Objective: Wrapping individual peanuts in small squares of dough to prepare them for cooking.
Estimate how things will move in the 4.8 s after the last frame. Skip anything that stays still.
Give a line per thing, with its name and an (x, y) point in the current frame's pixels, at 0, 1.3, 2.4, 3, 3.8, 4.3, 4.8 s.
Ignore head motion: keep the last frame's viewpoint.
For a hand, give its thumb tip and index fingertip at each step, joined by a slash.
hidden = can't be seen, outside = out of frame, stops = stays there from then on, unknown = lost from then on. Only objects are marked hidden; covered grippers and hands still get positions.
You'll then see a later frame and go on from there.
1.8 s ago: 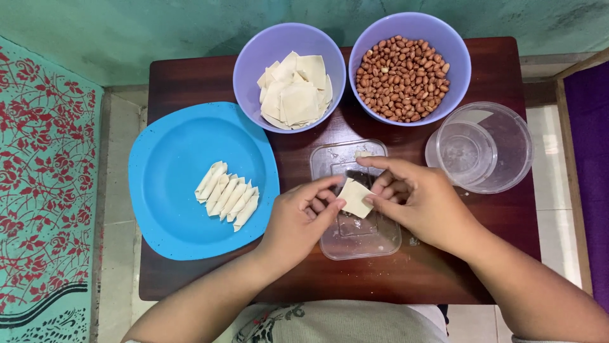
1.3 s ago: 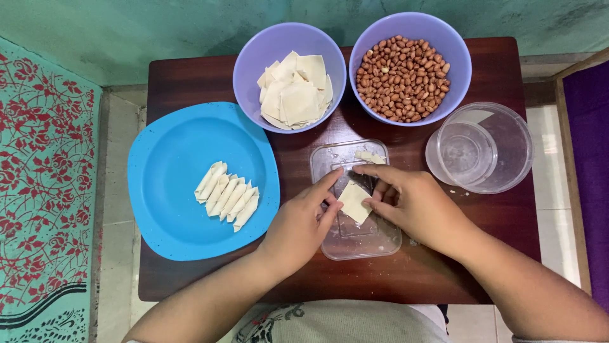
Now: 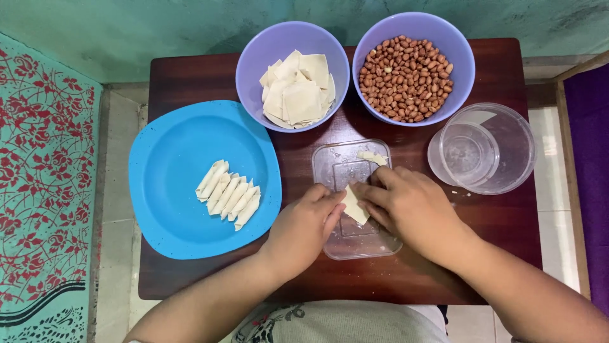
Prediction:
left hand: (343, 208)/(343, 195) (339, 204)/(343, 183) (350, 217)/(350, 214) (347, 207)/(348, 198) (347, 209)/(345, 199) (339, 198)/(346, 185) (349, 209)/(348, 206)
right hand: (366, 205)/(368, 198) (366, 199)/(363, 192) (368, 223)/(373, 211) (366, 210)/(373, 204) (365, 210)/(377, 208) (371, 209)/(364, 194) (375, 221)/(378, 217)

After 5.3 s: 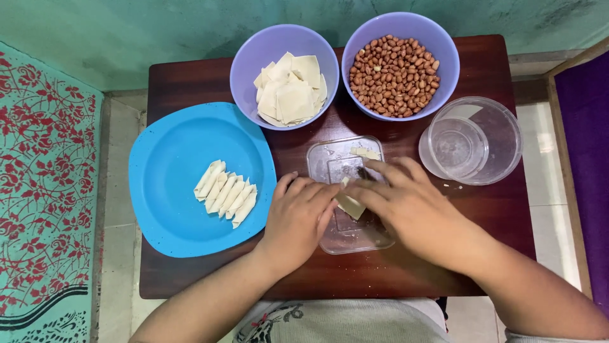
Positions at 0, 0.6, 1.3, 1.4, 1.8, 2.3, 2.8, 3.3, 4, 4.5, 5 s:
left hand: (334, 204)/(339, 184) (349, 226)/(337, 176) (358, 264)/(358, 207) (361, 264)/(359, 203) (353, 244)/(348, 182) (334, 213)/(335, 172) (341, 219)/(341, 179) (348, 216)/(340, 179) (350, 213)/(343, 175) (348, 210)/(339, 182) (348, 210)/(340, 181)
right hand: (371, 230)/(352, 189) (385, 273)/(372, 251) (394, 223)/(372, 189) (396, 225)/(371, 189) (395, 219)/(371, 186) (375, 228)/(356, 199) (383, 214)/(361, 188) (371, 203)/(359, 173) (362, 199)/(356, 176) (361, 203)/(362, 189) (359, 203)/(360, 185)

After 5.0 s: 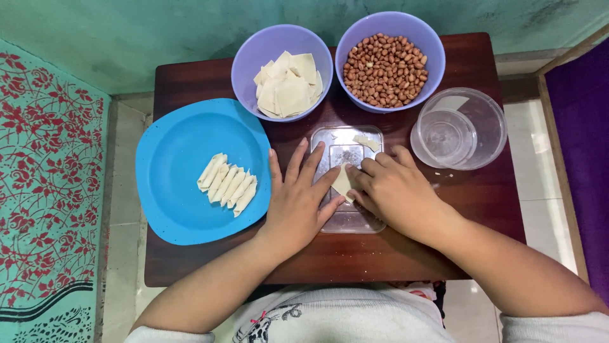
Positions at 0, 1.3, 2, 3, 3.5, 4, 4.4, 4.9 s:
square dough wrapper: (344, 184) (347, 180) (347, 168) stops
right hand: (353, 191)/(355, 174) (355, 186)/(353, 174) (361, 185)/(352, 165) (361, 184)/(356, 167) (372, 188)/(374, 181) (361, 201)/(357, 185) (364, 186)/(355, 164) (356, 185)/(351, 165)

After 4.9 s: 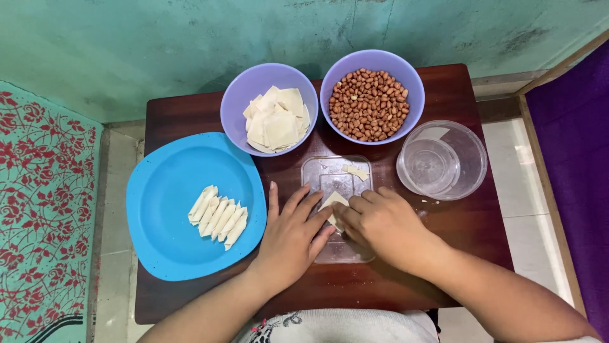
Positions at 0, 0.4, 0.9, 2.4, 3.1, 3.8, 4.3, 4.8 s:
square dough wrapper: (335, 209) (336, 214) (336, 216) (336, 237) stops
left hand: (332, 229)/(329, 207) (335, 228)/(332, 208) (335, 230)/(331, 210) (340, 189)/(340, 164) (348, 92)/(345, 95) (346, 92)/(347, 95) (378, 135)/(380, 121) (341, 247)/(341, 235)
right hand: (345, 222)/(339, 201) (343, 219)/(356, 220) (342, 217)/(350, 217) (402, 171)/(391, 151) (376, 100)/(371, 90) (372, 98)/(374, 92) (384, 123)/(386, 115) (352, 242)/(350, 230)

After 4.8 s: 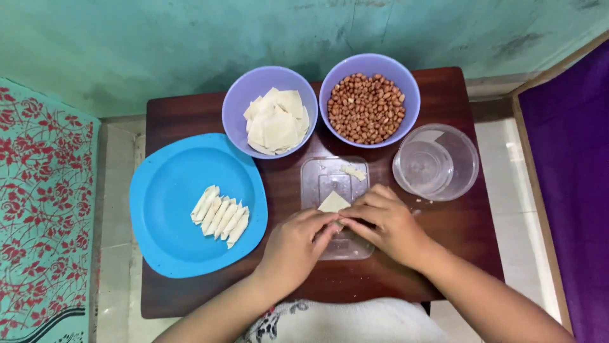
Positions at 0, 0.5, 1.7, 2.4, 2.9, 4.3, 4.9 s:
right hand: (345, 225)/(342, 213) (344, 231)/(338, 221) (342, 228)/(341, 225) (343, 226)/(341, 221) (346, 232)/(354, 229) (343, 232)/(354, 230) (343, 228)/(349, 225)

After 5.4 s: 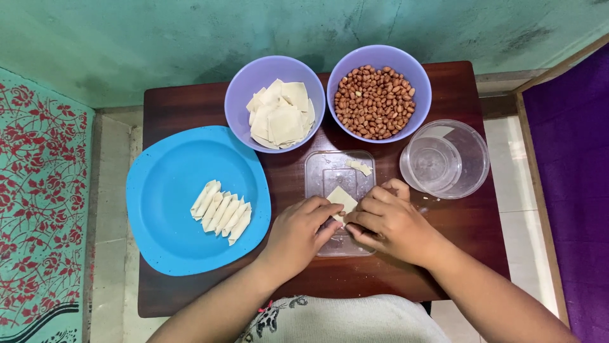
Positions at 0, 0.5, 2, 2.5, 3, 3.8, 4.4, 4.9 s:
right hand: (348, 225)/(355, 221) (347, 220)/(354, 218) (348, 216)/(347, 209) stops

